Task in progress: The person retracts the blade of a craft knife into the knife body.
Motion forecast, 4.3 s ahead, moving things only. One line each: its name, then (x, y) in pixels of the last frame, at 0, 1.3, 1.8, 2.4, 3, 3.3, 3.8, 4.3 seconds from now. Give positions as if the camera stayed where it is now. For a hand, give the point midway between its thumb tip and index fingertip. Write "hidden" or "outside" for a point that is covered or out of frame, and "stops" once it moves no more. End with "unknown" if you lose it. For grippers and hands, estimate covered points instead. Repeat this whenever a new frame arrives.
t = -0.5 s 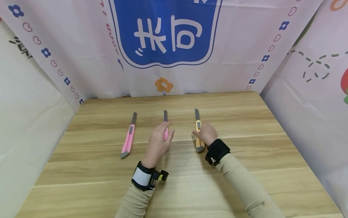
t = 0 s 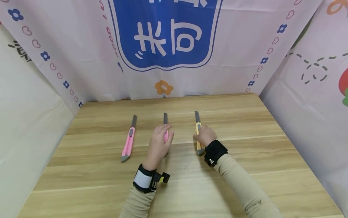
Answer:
yellow craft knife: (199, 136) (195, 131) (192, 127) (191, 127) (190, 126) (191, 127) stops
left hand: (168, 129) (180, 134) (186, 141) (186, 143) (185, 143) (187, 145) stops
right hand: (193, 136) (190, 132) (187, 131) (184, 130) (184, 117) stops

